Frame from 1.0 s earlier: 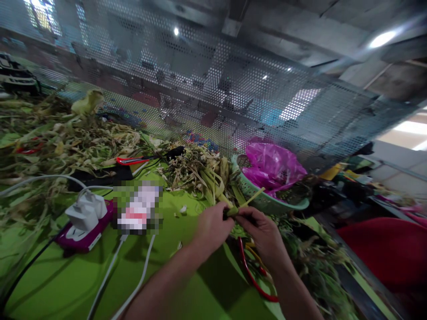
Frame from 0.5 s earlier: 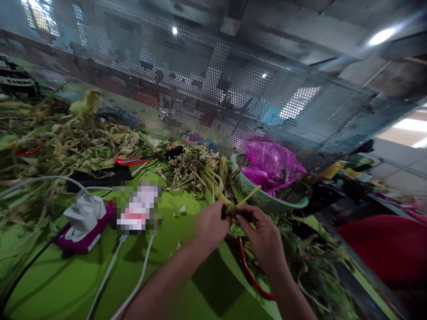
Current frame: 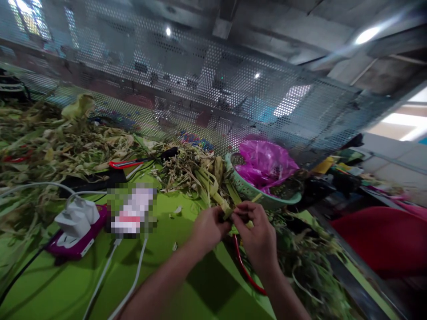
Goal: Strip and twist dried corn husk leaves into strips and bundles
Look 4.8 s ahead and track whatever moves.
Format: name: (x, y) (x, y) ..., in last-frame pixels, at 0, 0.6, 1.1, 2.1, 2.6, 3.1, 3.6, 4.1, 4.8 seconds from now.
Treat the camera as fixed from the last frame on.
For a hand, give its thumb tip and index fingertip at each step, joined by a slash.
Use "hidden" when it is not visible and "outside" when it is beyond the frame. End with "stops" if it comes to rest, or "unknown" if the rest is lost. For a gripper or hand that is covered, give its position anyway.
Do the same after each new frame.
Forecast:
woven bundle of corn husk strips: (228, 214) (234, 222) (236, 215) (229, 208) (226, 211) (230, 212) (225, 213) (230, 211) (234, 215)
right hand: (235, 213)/(237, 207) (239, 212)/(239, 211) (251, 207)/(249, 200) (239, 210)/(241, 213) (236, 211)/(238, 222) (237, 211)/(240, 222) (233, 220)/(240, 230) (239, 206)/(233, 206) (240, 207)/(235, 206)

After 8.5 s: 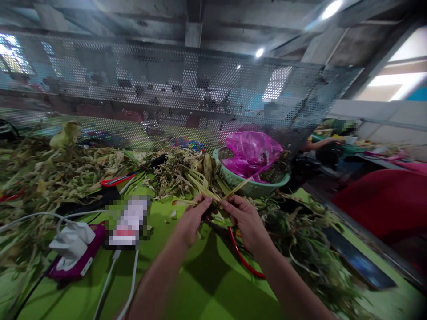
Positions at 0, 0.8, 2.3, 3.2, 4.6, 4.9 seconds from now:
left hand: (214, 198)/(215, 199) (216, 202)/(214, 205) (213, 201)/(211, 201) (217, 212)/(220, 209) (208, 197)/(206, 199) (208, 197)/(206, 199)

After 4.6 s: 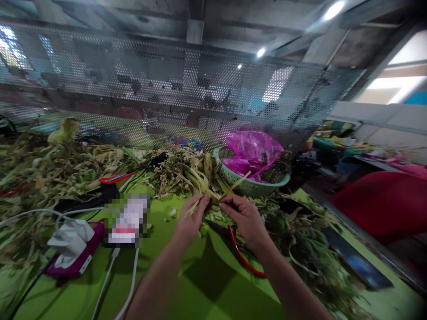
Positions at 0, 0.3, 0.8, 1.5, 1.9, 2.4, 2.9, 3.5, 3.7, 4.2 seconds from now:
left hand: (208, 197)/(207, 199) (209, 197)/(207, 198) (203, 191)/(213, 189) (219, 204)/(221, 200) (222, 209)/(220, 205) (213, 196)/(208, 194) (217, 199)/(209, 197) (219, 203)/(214, 197) (213, 199)/(211, 196) (215, 200)/(209, 196)
right hand: (220, 205)/(219, 206) (222, 204)/(222, 205) (227, 199)/(227, 203) (222, 206)/(222, 209) (221, 206)/(225, 208) (213, 211)/(218, 212) (210, 214)/(214, 215) (217, 216)/(215, 217) (217, 212)/(216, 216) (214, 213)/(216, 215)

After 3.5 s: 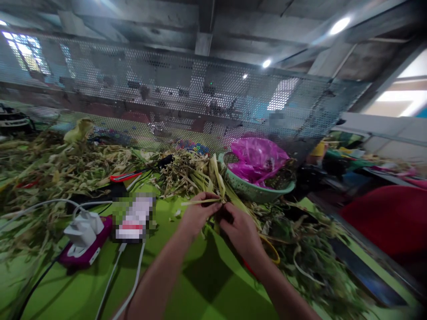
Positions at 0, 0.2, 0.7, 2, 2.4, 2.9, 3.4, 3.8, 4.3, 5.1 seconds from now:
left hand: (224, 204)/(220, 199) (219, 201)/(216, 198) (221, 201)/(215, 198) (224, 201)/(218, 203) (227, 206)/(220, 207) (228, 205)/(220, 205) (219, 200)/(216, 202) (220, 197)/(216, 202) (228, 205)/(220, 207) (234, 214)/(228, 217)
right hand: (222, 218)/(220, 219) (222, 214)/(221, 218) (219, 214)/(221, 216) (226, 205)/(227, 202) (229, 203)/(228, 201) (228, 204)/(230, 203) (224, 208)/(224, 208) (223, 206)/(223, 203) (227, 203)/(226, 199) (226, 206)/(229, 206)

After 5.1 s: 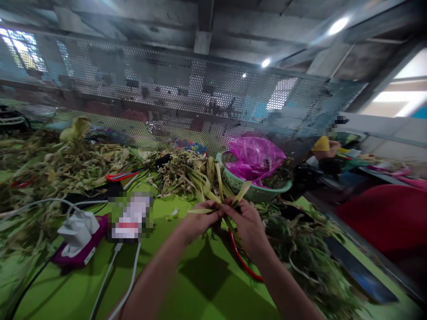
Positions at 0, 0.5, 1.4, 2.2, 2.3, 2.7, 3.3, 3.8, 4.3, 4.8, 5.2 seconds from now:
left hand: (230, 212)/(224, 216) (214, 198)/(210, 203) (221, 201)/(216, 207) (228, 212)/(228, 213) (228, 213)/(228, 213) (220, 202)/(215, 205) (218, 202)/(214, 204) (223, 209)/(219, 207) (218, 200)/(215, 201) (216, 197)/(213, 200) (215, 197)/(211, 201)

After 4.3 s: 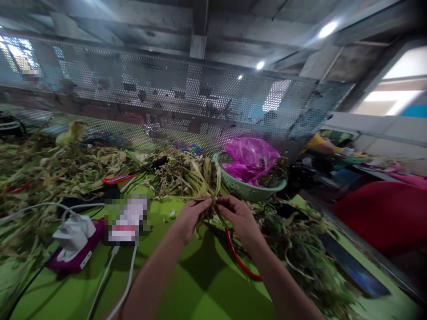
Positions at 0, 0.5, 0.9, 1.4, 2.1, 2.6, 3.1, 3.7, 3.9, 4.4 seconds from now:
woven bundle of corn husk strips: (214, 203) (212, 202) (211, 203) (218, 204) (218, 204) (217, 205) (213, 217) (216, 205) (213, 205) (209, 203)
left hand: (214, 200)/(211, 201) (212, 198)/(209, 200) (211, 197)/(207, 201) (220, 205)/(216, 207) (220, 205)/(216, 209) (217, 206)/(217, 214) (215, 215)/(213, 215) (214, 205)/(214, 205) (213, 198)/(213, 206) (210, 199)/(211, 202)
right hand: (216, 205)/(216, 203) (214, 205)/(216, 208) (215, 206)/(217, 209) (220, 203)/(220, 200) (220, 202)/(221, 204) (220, 201)/(226, 208) (212, 217)/(209, 215) (221, 203)/(222, 202) (220, 205)/(219, 204) (217, 210)/(211, 207)

